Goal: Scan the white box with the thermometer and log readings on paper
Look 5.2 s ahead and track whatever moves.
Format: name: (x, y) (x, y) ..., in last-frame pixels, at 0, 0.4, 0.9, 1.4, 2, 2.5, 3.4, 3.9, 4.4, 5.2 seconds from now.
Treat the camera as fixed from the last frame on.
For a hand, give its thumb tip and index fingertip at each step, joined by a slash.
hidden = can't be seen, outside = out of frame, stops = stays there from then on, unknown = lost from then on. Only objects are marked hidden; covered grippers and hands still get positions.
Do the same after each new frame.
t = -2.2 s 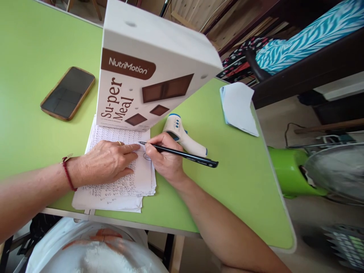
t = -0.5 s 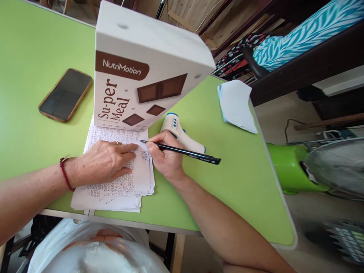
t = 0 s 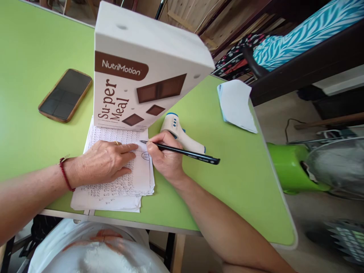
white NutriMotion Super Meal box: (143, 74) (143, 74) (143, 74) (141, 78) (138, 82) (147, 107) (150, 108) (154, 107) (139, 77) (147, 78)
white and blue infrared thermometer: (180, 133) (180, 133) (180, 133) (174, 124) (259, 111) (186, 151) (189, 157) (197, 161) (180, 129) (178, 136)
black pen: (180, 152) (180, 152) (173, 171) (166, 171) stops
left hand: (126, 168)/(130, 158) (126, 168)/(129, 158) (123, 128)/(106, 120) unknown
right hand: (149, 142)/(150, 147) (150, 143)/(151, 148) (165, 145)/(150, 143) (173, 142)/(163, 130) (210, 133)/(211, 119) (159, 174)/(160, 158) (161, 180)/(154, 167) (167, 184)/(161, 166) (175, 143)/(174, 129) (154, 156)/(154, 155)

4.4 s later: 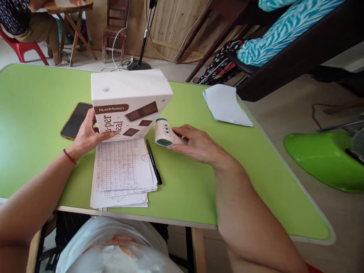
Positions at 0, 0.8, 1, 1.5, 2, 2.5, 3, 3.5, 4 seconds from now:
black pen: (154, 162) (156, 163) (160, 156) (187, 159) (168, 148) (160, 151) stops
left hand: (115, 135)/(105, 110) (111, 126)/(89, 101) (119, 138)/(106, 128) (133, 171)/(133, 151) (129, 171)/(131, 153) stops
right hand: (168, 146)/(166, 135) (152, 158)/(153, 157) (158, 156)/(149, 149) (162, 163)/(164, 160) (145, 149)/(145, 146) (143, 148)/(144, 152) stops

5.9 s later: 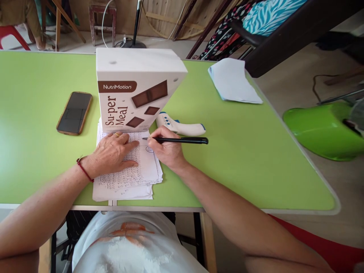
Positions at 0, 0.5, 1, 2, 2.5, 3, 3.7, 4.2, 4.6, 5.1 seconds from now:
white NutriMotion Super Meal box: (136, 89) (136, 89) (136, 89) (132, 92) (146, 114) (148, 116) (150, 116) (147, 107) (124, 91) (126, 95)
white and blue infrared thermometer: (176, 127) (176, 127) (176, 127) (247, 128) (181, 145) (182, 145) (187, 147) (188, 146) (177, 118) (170, 122)
black pen: (176, 140) (186, 152) (161, 164) stops
left hand: (137, 165)/(137, 144) (136, 164)/(137, 144) (125, 125)/(114, 128) (124, 123)/(104, 93) (130, 139)/(115, 110) (134, 141)/(117, 112) (136, 144)/(119, 111) (132, 139)/(115, 104) (117, 122)/(100, 88) (118, 123)/(106, 90)
right hand: (151, 139)/(153, 142) (155, 139)/(152, 138) (166, 147)/(151, 145) (203, 155)/(199, 135) (164, 167)/(165, 154) (163, 169)/(167, 166) (163, 175)/(169, 170) (169, 177)/(168, 165) (175, 130)/(175, 113) (173, 130)/(170, 117)

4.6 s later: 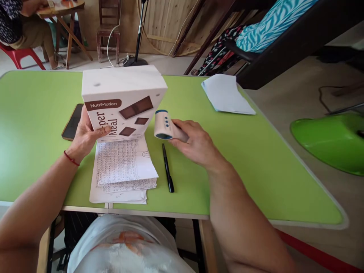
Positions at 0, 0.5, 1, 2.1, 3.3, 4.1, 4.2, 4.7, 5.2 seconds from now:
black pen: (168, 168) (168, 168) (169, 169) (172, 151) stops
right hand: (167, 138)/(168, 124) (168, 138)/(165, 127) (166, 159)/(167, 157) (145, 148)/(149, 148) (146, 147)/(148, 150) stops

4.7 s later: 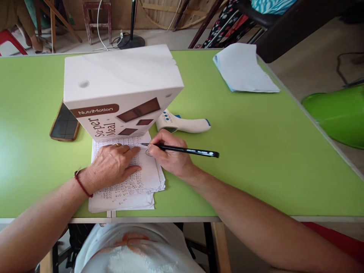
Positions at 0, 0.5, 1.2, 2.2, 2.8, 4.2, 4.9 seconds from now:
white NutriMotion Super Meal box: (121, 96) (121, 96) (121, 96) hidden (122, 106) (131, 119) (132, 120)
white and blue infrared thermometer: (179, 123) (179, 123) (179, 123) (179, 123) (205, 94) (164, 153) (163, 155)
black pen: (180, 149) (181, 148) (182, 148) (162, 172) stops
right hand: (151, 146)/(155, 150) (152, 144)/(156, 149) (152, 146)/(157, 150) (172, 141)/(163, 137) (186, 125)/(194, 108) (156, 179)/(150, 169) (154, 180)/(149, 167)

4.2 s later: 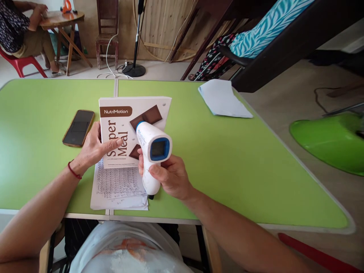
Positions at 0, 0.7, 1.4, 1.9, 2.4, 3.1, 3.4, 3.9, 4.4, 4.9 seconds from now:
white NutriMotion Super Meal box: (132, 130) (133, 131) (128, 115) (127, 113) (128, 107) stops
white and blue infrared thermometer: (152, 152) (151, 152) (180, 137) (163, 137) (160, 138) (165, 137) stops
black pen: (151, 196) (151, 196) (151, 196) (151, 196) (151, 196) (158, 161) (181, 150) (167, 151) stops
left hand: (123, 142)/(114, 126) (121, 150)/(116, 129) (117, 145)/(111, 122) (117, 141)/(109, 116) unknown
right hand: (147, 169)/(145, 166) (145, 169)/(144, 164) (167, 157)/(166, 151) (166, 145)/(162, 132) (166, 145)/(161, 139) (174, 159)/(171, 162) (155, 152)/(159, 153) (147, 153)/(150, 156) stops

